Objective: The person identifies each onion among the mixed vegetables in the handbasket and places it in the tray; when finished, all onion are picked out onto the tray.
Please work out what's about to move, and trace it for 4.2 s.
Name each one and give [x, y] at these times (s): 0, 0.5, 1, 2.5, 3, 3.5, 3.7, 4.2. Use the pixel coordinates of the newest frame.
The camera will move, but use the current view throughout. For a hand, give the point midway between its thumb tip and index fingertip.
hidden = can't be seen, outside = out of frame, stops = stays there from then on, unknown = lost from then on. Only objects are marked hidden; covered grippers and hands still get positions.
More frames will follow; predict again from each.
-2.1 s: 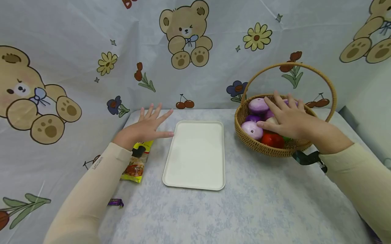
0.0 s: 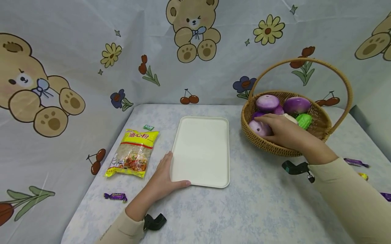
light purple onion: [260, 127] [266, 117] [244, 124] [218, 174] stops
right hand: [260, 129] [268, 117] [247, 127] [220, 173] [223, 161] [252, 130] [267, 115] [286, 107]

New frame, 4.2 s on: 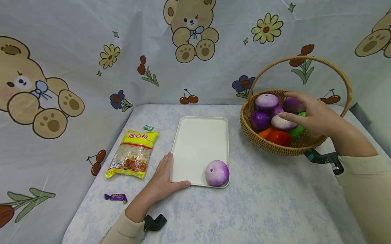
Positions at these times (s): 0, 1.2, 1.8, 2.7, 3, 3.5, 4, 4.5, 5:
white onion with purple base: [283, 122] [280, 121] [279, 118] [227, 135] [218, 146] [217, 152] stops
right hand: [285, 106] [279, 121] [277, 118] [226, 137] [216, 148] [214, 151] [215, 150] [215, 148] [242, 119]

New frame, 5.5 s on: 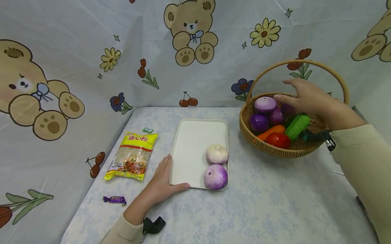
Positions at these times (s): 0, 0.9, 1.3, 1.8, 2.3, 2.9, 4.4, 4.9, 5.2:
purple and white onion: [289, 108] [289, 108] [290, 105] [290, 106] [290, 100] [269, 99] [216, 133] [216, 137] [216, 137]
right hand: [284, 87] [288, 90] [285, 103] [289, 105] [289, 98] [269, 98] [216, 132] stops

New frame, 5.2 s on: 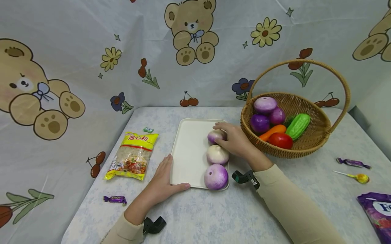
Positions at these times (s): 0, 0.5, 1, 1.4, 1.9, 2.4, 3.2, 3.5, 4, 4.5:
right hand: [217, 134] [215, 129] [246, 106] [261, 97] [268, 91] [268, 94] [267, 104] [266, 103] [267, 101] [263, 102]

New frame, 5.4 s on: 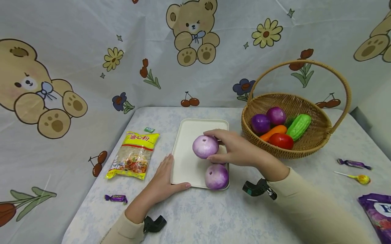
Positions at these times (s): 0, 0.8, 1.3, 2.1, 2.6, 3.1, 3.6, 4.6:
light purple onion: [205, 146] [191, 169] stops
right hand: [208, 148] [194, 169] [195, 169] [199, 158] [214, 136] [245, 109] [261, 104] [258, 121]

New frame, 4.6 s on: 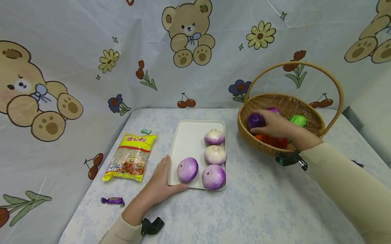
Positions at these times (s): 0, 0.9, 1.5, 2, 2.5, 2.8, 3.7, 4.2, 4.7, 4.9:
dark purple onion: [255, 122] [255, 125] [256, 124] [260, 114] [232, 115] [208, 128] [187, 149] [189, 149] stops
right hand: [254, 121] [256, 123] [256, 121] [261, 110] [234, 112] [209, 125] [192, 145] [195, 145] [205, 134] [214, 125]

